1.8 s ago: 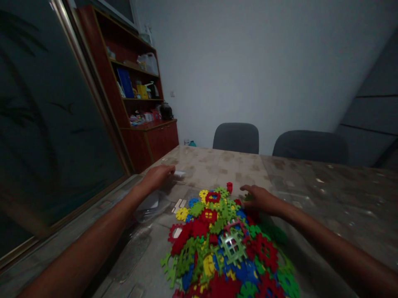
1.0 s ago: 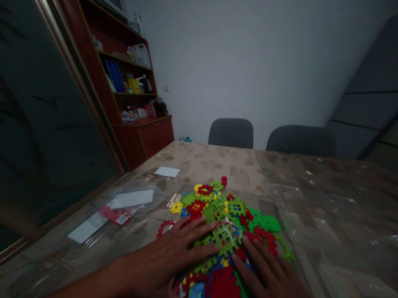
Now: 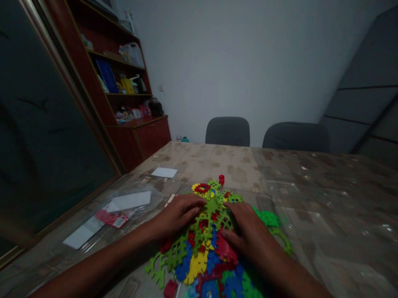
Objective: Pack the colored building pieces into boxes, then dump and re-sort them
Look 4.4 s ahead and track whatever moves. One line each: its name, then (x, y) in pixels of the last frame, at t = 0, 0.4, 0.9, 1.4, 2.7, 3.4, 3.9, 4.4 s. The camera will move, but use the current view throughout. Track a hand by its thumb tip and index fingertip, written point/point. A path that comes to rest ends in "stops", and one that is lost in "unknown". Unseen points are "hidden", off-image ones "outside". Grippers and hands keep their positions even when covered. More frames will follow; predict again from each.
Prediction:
pile of colorful building pieces: (215, 240) (215, 241) (216, 242) (219, 243) (220, 245) stops
red toothed plate piece: (226, 248) (234, 243) (227, 268) hidden (236, 250) (243, 238) (220, 277) (214, 279)
left hand: (199, 209)/(209, 207) (204, 217)/(213, 221) (203, 255)/(221, 221) (201, 230)/(215, 216) (208, 276)/(204, 261) (213, 269)/(222, 269) (193, 260)/(209, 243) (193, 255)/(205, 242)
right hand: (226, 230)/(220, 206) (237, 226)/(233, 223) (233, 234)/(230, 232) (222, 277)/(214, 269) (245, 245)/(235, 246) (248, 233)/(242, 226) (230, 282)/(217, 253) outside/(210, 258)

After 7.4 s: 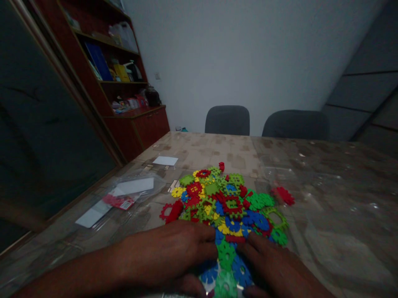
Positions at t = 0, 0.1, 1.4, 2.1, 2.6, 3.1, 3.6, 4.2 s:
left hand: (203, 296)/(213, 270) outside/(215, 285) unknown
right hand: (255, 288)/(236, 259) (250, 274)/(233, 250) (257, 262)/(236, 241) (300, 195)/(293, 199) (290, 196)/(283, 199) (261, 269)/(242, 253) (255, 244)/(258, 248) (257, 247)/(248, 248)

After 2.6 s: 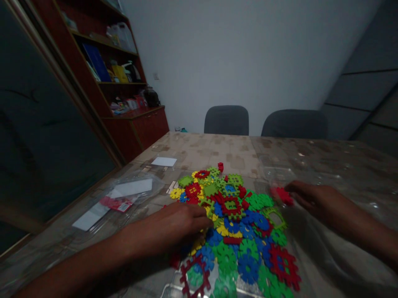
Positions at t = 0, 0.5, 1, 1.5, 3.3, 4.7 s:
left hand: (199, 229)/(205, 238) (204, 246)/(206, 249) (206, 248)/(212, 250) (208, 241)/(206, 248) (197, 272)/(215, 255) (210, 247)/(212, 253)
right hand: (289, 196)/(282, 199) (261, 271)/(241, 254) (255, 245)/(257, 249) (256, 248)/(248, 249) unknown

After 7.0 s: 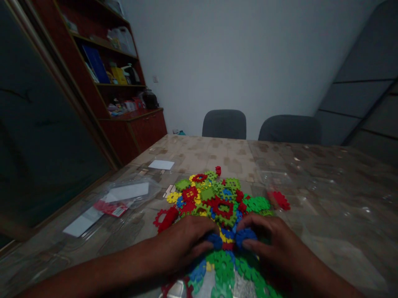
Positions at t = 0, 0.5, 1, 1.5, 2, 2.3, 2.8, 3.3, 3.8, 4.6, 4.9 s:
small blue gear pieces: (246, 238) (232, 249) (284, 166) (269, 175) stops
blue round gear pieces: hidden hidden hidden hidden hidden hidden hidden hidden hidden (249, 232) (253, 247)
left hand: (212, 248)/(217, 249) (218, 258)/(224, 245) (216, 244)/(224, 245) (215, 243)/(224, 247) (216, 248)/(228, 243) (219, 252)/(233, 244) (220, 258)/(237, 246) (217, 255)/(233, 245) (216, 249)/(227, 244) (220, 248)/(226, 241) (220, 250)/(224, 244)
right hand: (243, 243)/(235, 237) (236, 250)/(229, 244) (280, 163)/(281, 163) (281, 166)/(274, 164) (250, 245)/(237, 224) (246, 236)/(236, 218) (242, 232)/(233, 221) (242, 231)/(233, 221) (241, 229)/(234, 224) (255, 230)/(254, 237) (251, 241)/(254, 252)

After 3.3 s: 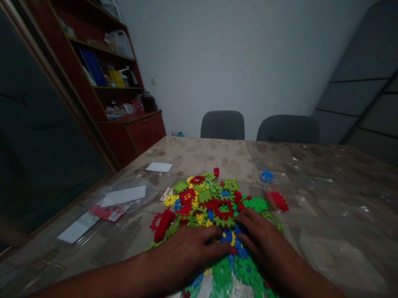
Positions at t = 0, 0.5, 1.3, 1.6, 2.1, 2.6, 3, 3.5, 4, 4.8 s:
blue round gear pieces: hidden hidden (248, 235) (251, 250) (249, 250) (244, 246) (236, 251) (227, 247) (276, 182) (276, 176)
left hand: (215, 259)/(232, 249) (214, 253)/(226, 247) (218, 252)/(224, 245) (218, 254)/(222, 247) (217, 254)/(221, 247) (217, 253)/(219, 248) (216, 251)/(218, 248) (218, 245)/(218, 249) outside/(230, 295) outside
right hand: (241, 233)/(231, 224) (240, 231)/(232, 227) (253, 232)/(252, 240) (250, 244)/(253, 255) (262, 264)/(240, 236) (247, 249)/(246, 248) (246, 262)/(232, 252) (233, 255)/(233, 253) (276, 185)/(274, 181) (280, 284)/(274, 283)

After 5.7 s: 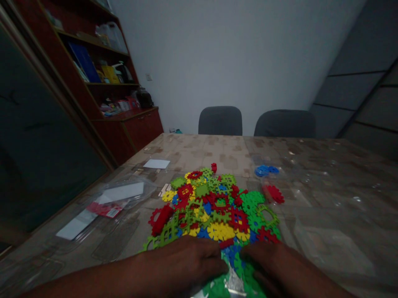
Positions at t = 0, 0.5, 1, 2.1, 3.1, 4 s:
green round gear pieces: (249, 269) (252, 273) (254, 283) (252, 265) (223, 271) (331, 193)
left hand: (210, 275)/(224, 276) outside/(218, 281) (216, 283)/(227, 270) (216, 255)/(225, 254) (214, 267)/(212, 267) (208, 292)/(222, 282)

